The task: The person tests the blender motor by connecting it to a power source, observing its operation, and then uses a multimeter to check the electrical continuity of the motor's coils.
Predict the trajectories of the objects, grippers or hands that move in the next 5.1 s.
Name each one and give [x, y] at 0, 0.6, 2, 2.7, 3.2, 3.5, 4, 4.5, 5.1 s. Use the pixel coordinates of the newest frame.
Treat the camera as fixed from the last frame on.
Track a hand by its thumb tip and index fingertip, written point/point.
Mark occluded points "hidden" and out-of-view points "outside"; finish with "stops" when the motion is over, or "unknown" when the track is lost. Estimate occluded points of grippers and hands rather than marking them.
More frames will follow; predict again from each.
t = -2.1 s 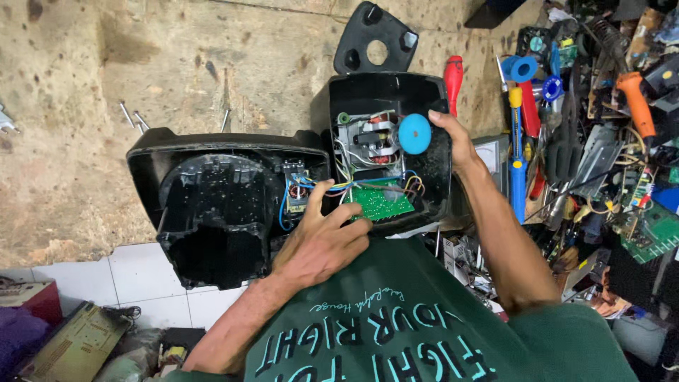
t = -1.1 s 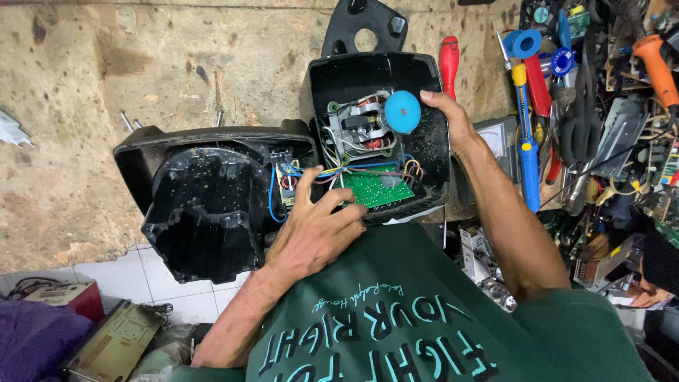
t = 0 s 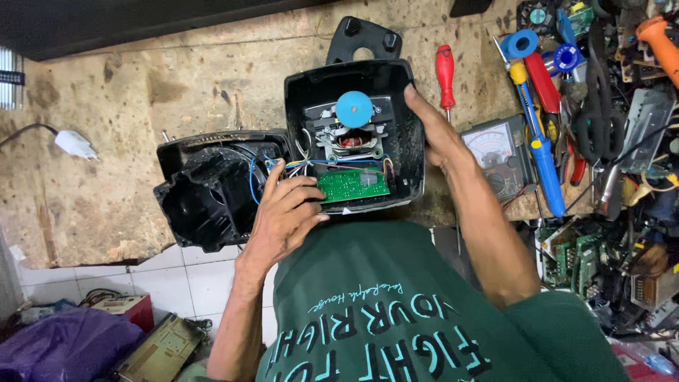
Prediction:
black blender housing with motor and blue coupler: [354, 137] [332, 130] [344, 138] [338, 129] stops
left hand: [328, 216]/[321, 211] [302, 211]/[297, 208] [326, 157]/[302, 113] [267, 120]/[286, 109] [273, 99]/[302, 105] [272, 99]/[297, 107] [271, 102]/[297, 106] [277, 119]/[287, 102] [296, 148]/[290, 114]
right hand: [390, 71]/[393, 84] [379, 104]/[392, 72] [384, 114]/[402, 80] [339, 123]/[370, 73] [337, 125]/[367, 75] stops

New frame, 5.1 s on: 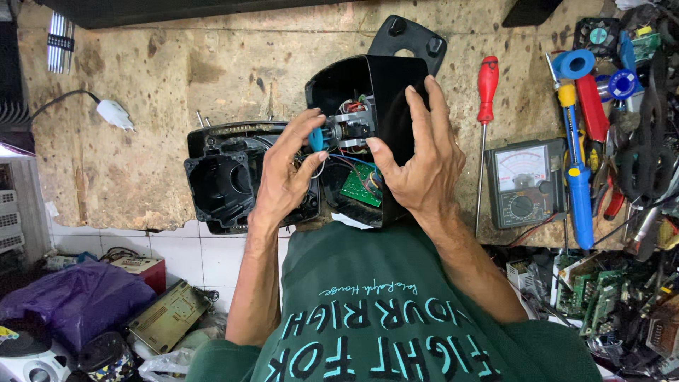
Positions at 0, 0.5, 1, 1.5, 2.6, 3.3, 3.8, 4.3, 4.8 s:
left hand: [326, 151]/[325, 116] [331, 150]/[320, 110] [328, 148]/[316, 114] [331, 154]/[315, 111] [325, 149]/[317, 111] [322, 140]/[308, 119] [326, 152]/[313, 111] [323, 151]/[314, 111] [322, 144]/[308, 114]

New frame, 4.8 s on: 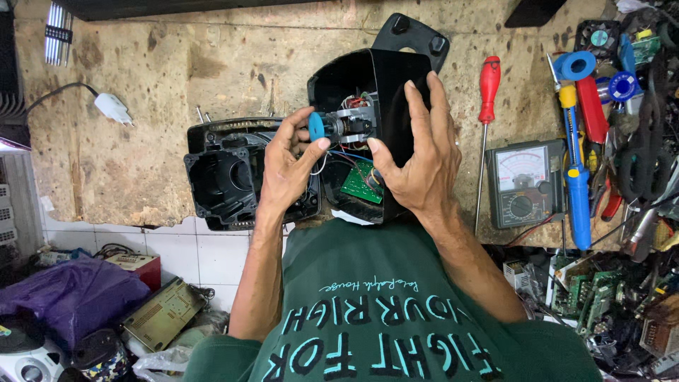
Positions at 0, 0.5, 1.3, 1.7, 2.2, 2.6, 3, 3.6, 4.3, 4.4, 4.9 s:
black blender housing with motor and blue coupler: [369, 133] [371, 132] [394, 132] [397, 136] [383, 167] [383, 160] [380, 156] [382, 158] stops
left hand: [325, 141]/[311, 110] [334, 147]/[313, 109] [370, 174]/[363, 140] [370, 210]/[367, 204] [373, 231]/[361, 229] [380, 216]/[369, 214] [377, 228]/[367, 225] [371, 228]/[369, 227] [377, 231]/[370, 227] [375, 230]/[368, 227] [380, 247]/[373, 220]
right hand: [370, 139]/[407, 83] [372, 140]/[410, 82] [454, 121]/[472, 86] [453, 112]/[466, 84] [448, 128]/[422, 132] [442, 129]/[457, 84] [396, 205]/[382, 166] [383, 215]/[369, 171] [392, 212]/[374, 176] [403, 203]/[382, 173] [438, 206]/[431, 217]

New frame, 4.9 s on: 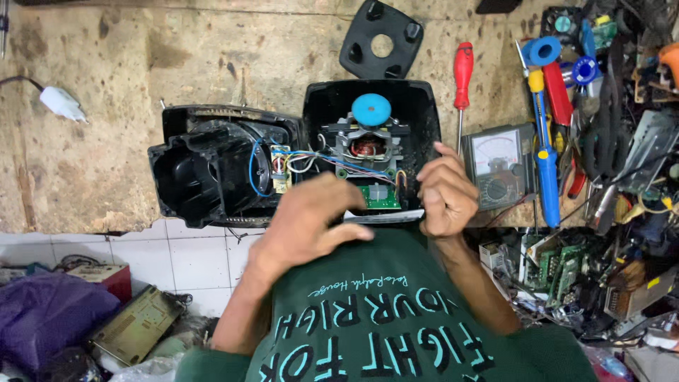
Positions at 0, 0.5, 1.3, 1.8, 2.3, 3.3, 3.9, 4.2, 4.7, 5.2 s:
black blender housing with motor and blue coupler: [371, 147] [378, 148] [386, 164] [377, 164] [389, 144] [374, 138] stops
left hand: [373, 236]/[363, 210] [387, 182]/[390, 157] [381, 101]/[371, 75] [387, 110]/[378, 125] [375, 91]/[393, 104] [380, 96]/[384, 103] [374, 97]/[382, 103] [378, 100]/[380, 101] stops
right hand: [428, 192]/[419, 204] [435, 179]/[426, 198] [441, 188]/[437, 205] [438, 136]/[440, 117] [430, 143]/[474, 86] [442, 136]/[453, 82] [459, 96]/[473, 69] [454, 99]/[471, 70] [452, 99]/[471, 69] [471, 97]/[464, 66]

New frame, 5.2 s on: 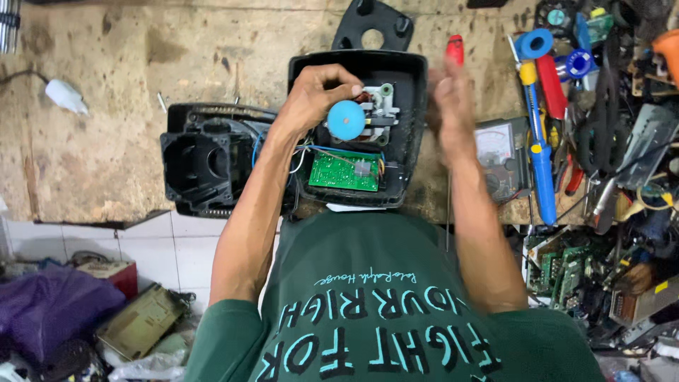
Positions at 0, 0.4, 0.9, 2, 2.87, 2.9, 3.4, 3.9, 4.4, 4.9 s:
black blender housing with motor and blue coupler: [356, 127] [357, 130] [361, 125] [373, 119] [388, 132] [386, 132] [346, 128] [358, 150] [348, 131] [368, 133]
left hand: [359, 87]/[358, 92] [362, 84]/[372, 92] [280, 126]/[294, 102] [344, 237]/[337, 253] [346, 270]/[343, 271] [345, 268]/[342, 269] [303, 252]/[330, 220] [318, 211]/[310, 180] [319, 193]/[296, 168] [331, 237]/[314, 212]
right hand: [445, 85]/[444, 57] [412, 103]/[432, 67] [421, 117]/[430, 80] [436, 170]/[423, 162] [426, 167]/[429, 153] [428, 167]/[430, 152] [391, 128]/[413, 83] [397, 171]/[415, 124] [390, 162]/[422, 114] [399, 165]/[412, 134]

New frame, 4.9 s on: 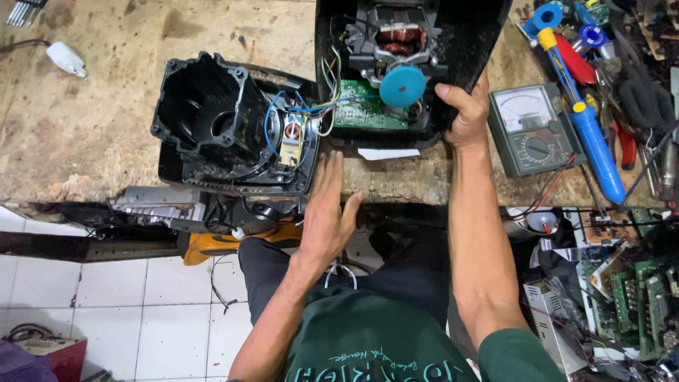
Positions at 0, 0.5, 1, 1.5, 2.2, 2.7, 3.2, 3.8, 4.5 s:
black blender housing with motor and blue coupler: [401, 62] [400, 69] [399, 93] [396, 91] [403, 74] stops
dark blue solder wire spool: [591, 37] [591, 37] hidden hidden hidden [588, 21] [572, 47] [538, 101] [359, 215]
left hand: [360, 194]/[338, 154] [386, 186]/[380, 153] [385, 186]/[376, 156] [385, 187]/[379, 164] [383, 188]/[381, 160] [384, 185]/[380, 158] [379, 187]/[375, 159] [380, 190]/[374, 164] [379, 227]/[371, 206]
right hand: [441, 89]/[454, 51] [438, 96]/[456, 62] [437, 127]/[450, 98] [439, 128]/[448, 99] [578, 16]/[586, 3] [577, 31]/[593, 12] outside/[657, 17] [545, 94]/[560, 73] [383, 216]/[370, 204]

